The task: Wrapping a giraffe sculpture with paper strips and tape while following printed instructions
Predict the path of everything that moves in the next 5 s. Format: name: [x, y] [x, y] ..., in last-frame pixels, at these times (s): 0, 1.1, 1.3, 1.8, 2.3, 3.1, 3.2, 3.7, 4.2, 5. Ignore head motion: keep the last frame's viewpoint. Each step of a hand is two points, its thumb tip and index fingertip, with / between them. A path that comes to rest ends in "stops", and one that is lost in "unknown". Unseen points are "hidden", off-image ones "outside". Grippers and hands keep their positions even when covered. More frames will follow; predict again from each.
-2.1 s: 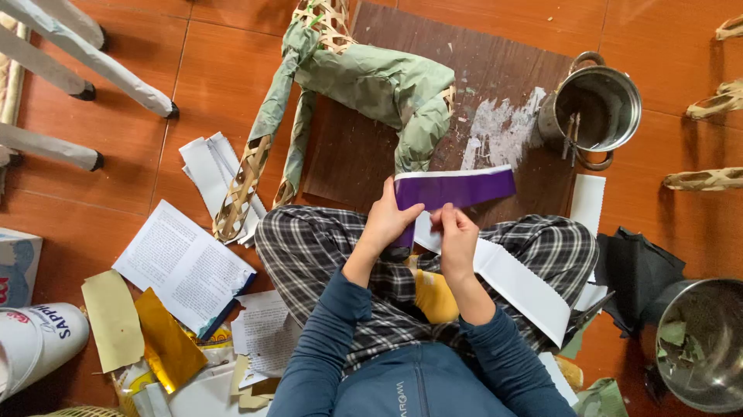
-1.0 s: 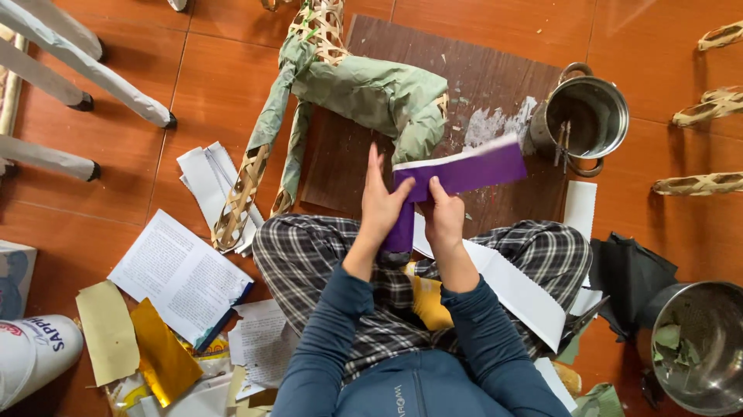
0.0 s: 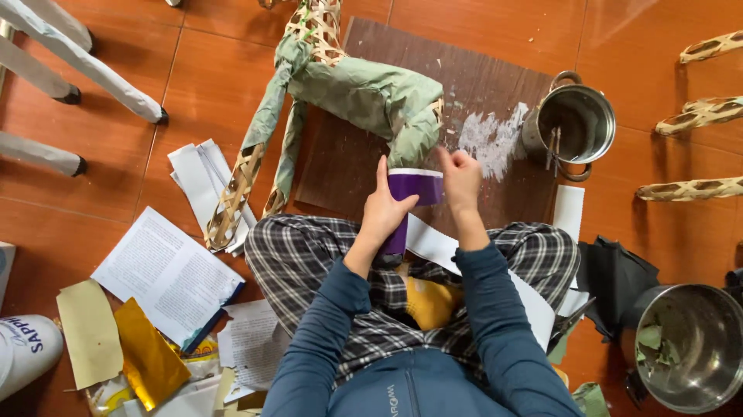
bamboo animal frame with green paper: [360, 97] [374, 86] [374, 86] [374, 86] [374, 86] [374, 86] [374, 86] [374, 86] [374, 86] [379, 90]
purple paper strip: [412, 189] [444, 172] [455, 174] [477, 180] [448, 199] [379, 206] [373, 208] [393, 211] [447, 218] [400, 213]
thin glue stick: [550, 148] [550, 148] [595, 134] [580, 153] [538, 184] [413, 188] [428, 180] [482, 177] [521, 180] [597, 187]
left hand: [418, 198]/[383, 158] [390, 164]/[370, 129] [392, 164]/[375, 130] [408, 161]/[400, 132] [396, 149]/[396, 129] [414, 176]/[406, 129] [417, 174]/[408, 129] [415, 173]/[407, 127] [380, 136]/[429, 132] [426, 174]/[401, 146]
right hand: [438, 151]/[444, 168] [442, 151]/[432, 151] [556, 153]/[560, 154] [566, 190]/[570, 179] [532, 198]/[520, 194] [462, 216]/[448, 199] [470, 208]/[456, 188] [489, 184]/[480, 161] [566, 142]/[576, 126] [437, 145]/[445, 150]

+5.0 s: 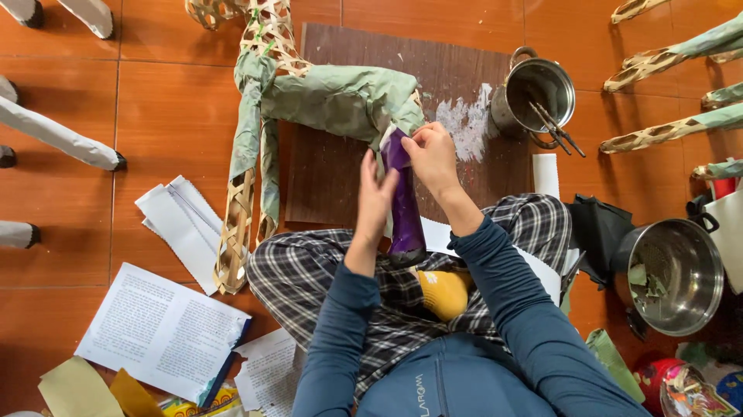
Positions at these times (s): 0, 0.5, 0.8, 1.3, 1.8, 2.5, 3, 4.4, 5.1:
bamboo animal frame with green paper: [337, 102] [335, 105] [334, 98] [324, 92] [314, 76] [322, 42] [361, 61] stops
purple paper strip: [398, 168] [394, 169] [394, 168] [434, 93] stops
left hand: [397, 170]/[368, 150] [410, 190]/[377, 165] [427, 215]/[400, 190] [406, 204]/[405, 188] [387, 188]/[377, 176] [226, 192]/[219, 179] [305, 217]/[306, 199] [317, 207]/[313, 199] [317, 211]/[318, 204]
right hand: [401, 143]/[409, 146] [408, 144]/[428, 141] [385, 120]/[411, 84] [374, 111]/[399, 74] [395, 81]/[418, 57] [427, 133]/[442, 114] [506, 193]/[517, 176] [579, 233]/[584, 251] [518, 339]/[518, 342]

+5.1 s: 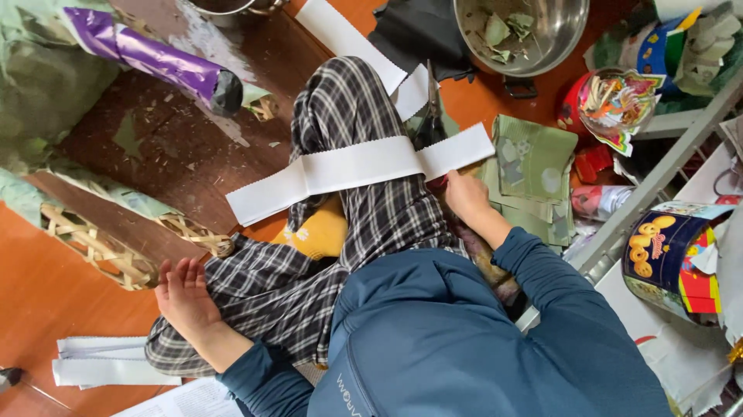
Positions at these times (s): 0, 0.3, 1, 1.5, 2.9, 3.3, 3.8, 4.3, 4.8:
bamboo animal frame with green paper: [46, 87] [46, 87] [46, 87] [23, 110] outside outside outside stops
red-handled scissors: [434, 122] [438, 124] [481, 146] [111, 307] outside [46, 316] [245, 168] [373, 82] [263, 17]
left hand: [166, 272]/[162, 264] [172, 269]/[170, 258] [171, 272]/[175, 259] [138, 292]/[148, 271] [120, 277]/[112, 254] [121, 292]/[124, 270] [165, 277]/[166, 274] [188, 258]/[192, 253] [197, 258]/[202, 250]
right hand: [448, 184]/[452, 184] [434, 168]/[428, 170] [514, 163]/[475, 137] [180, 254]/[137, 249] [44, 299]/[50, 290] [127, 229]/[97, 242] [290, 133]/[280, 108] [386, 92]/[392, 74] [292, 34]/[285, 31]

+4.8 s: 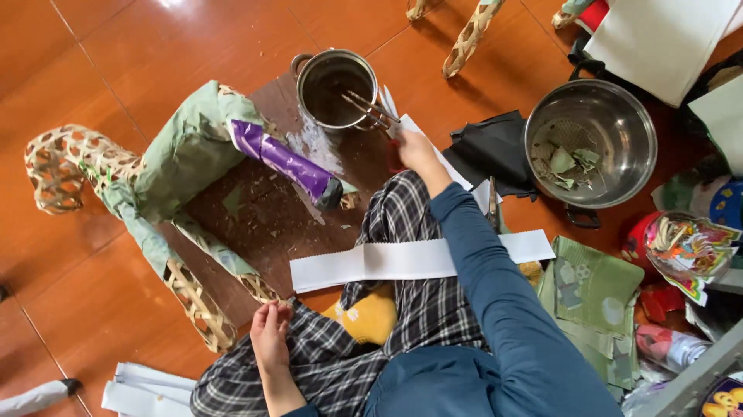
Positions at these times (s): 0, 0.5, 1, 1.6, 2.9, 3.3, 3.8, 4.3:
bamboo animal frame with green paper: [180, 156] [180, 156] [180, 156] [180, 156] [180, 156] [180, 156] [180, 156] [207, 167]
red-handled scissors: [392, 130] [404, 164] stops
black paper sheet: [490, 153] [498, 153] [494, 165] [354, 277] [317, 296] [304, 311] [281, 339] [249, 316]
left hand: [269, 306]/[275, 300] [268, 301]/[275, 295] [285, 294]/[292, 291] [291, 293]/[309, 265] [289, 308]/[294, 297] [267, 340]/[268, 324] [236, 364]/[261, 332] [260, 317]/[233, 318]
right hand: [403, 141]/[397, 137] [468, 149]/[465, 142] [460, 170]/[463, 173] [310, 331]/[311, 329] [308, 328]/[295, 320] [318, 295]/[316, 276] [300, 349]/[288, 355] [245, 302]/[246, 294]

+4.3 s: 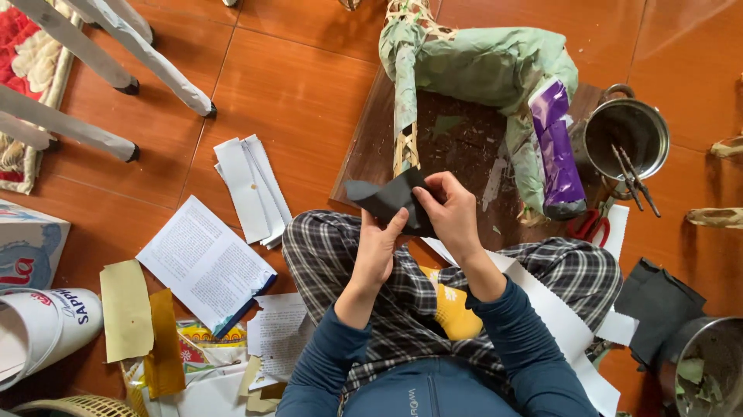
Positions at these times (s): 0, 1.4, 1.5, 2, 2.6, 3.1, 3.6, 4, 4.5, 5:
bamboo animal frame with green paper: [476, 67] [463, 81] [465, 81] [466, 79] [473, 82] [489, 59] [497, 67] [521, 45] [533, 33] [521, 32]
black paper sheet: [395, 202] [417, 222] [418, 221] [417, 217] [409, 224] [400, 214] [399, 213] [409, 215] [414, 214] [417, 208]
purple paper strip: hidden hidden hidden hidden hidden [522, 297] [542, 244] [706, 224] [662, 256] [670, 247]
left hand: [403, 211]/[374, 189] [438, 194]/[395, 163] [435, 195]/[395, 165] [425, 187]/[395, 171] [429, 187]/[399, 173] [417, 173]/[408, 181] [409, 171]/[412, 179] [421, 173]/[418, 180] [426, 175]/[428, 184] [430, 172]/[434, 162]
right hand: [415, 191]/[421, 187] [465, 216]/[448, 198] [433, 262]/[427, 261] [423, 211]/[426, 205] [422, 195]/[414, 192] [455, 255]/[467, 231] [529, 224]/[522, 216] [663, 144]/[668, 143] [587, 143]/[621, 125] [613, 160]/[620, 124]

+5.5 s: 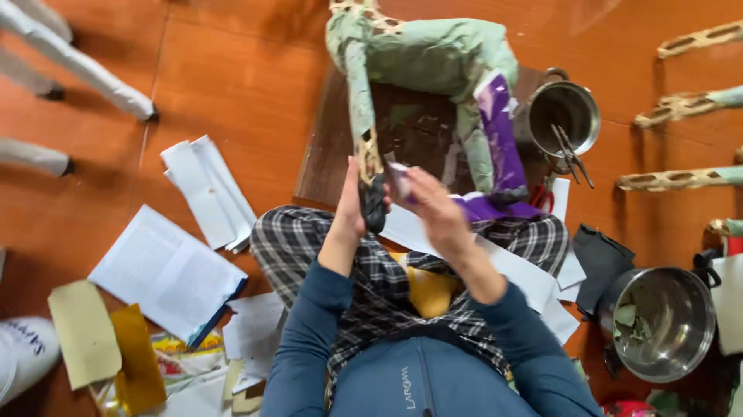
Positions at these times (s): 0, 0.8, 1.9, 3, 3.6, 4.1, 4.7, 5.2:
bamboo animal frame with green paper: [418, 56] [405, 80] [407, 82] [401, 85] [397, 77] [395, 77] [392, 75] [390, 83]
black paper sheet: [373, 203] [362, 239] hidden [360, 246] hidden hidden [348, 241] [348, 241]
purple paper strip: [470, 206] [405, 207] [411, 197] [293, 175] [364, 155] [367, 154] [362, 167] [358, 177]
left hand: [346, 156]/[380, 176] [337, 215]/[337, 217] [375, 209]/[344, 193] [288, 158]/[251, 141] [369, 196]/[335, 180] [361, 199]/[332, 182] [342, 183]/[290, 158] [325, 199]/[339, 214]
right hand: [410, 202]/[403, 181] [383, 233]/[379, 260] [388, 215]/[387, 243] [339, 212]/[372, 164] [368, 191]/[378, 209] [338, 177]/[344, 171] [336, 167]/[337, 170] [333, 170]/[332, 161]

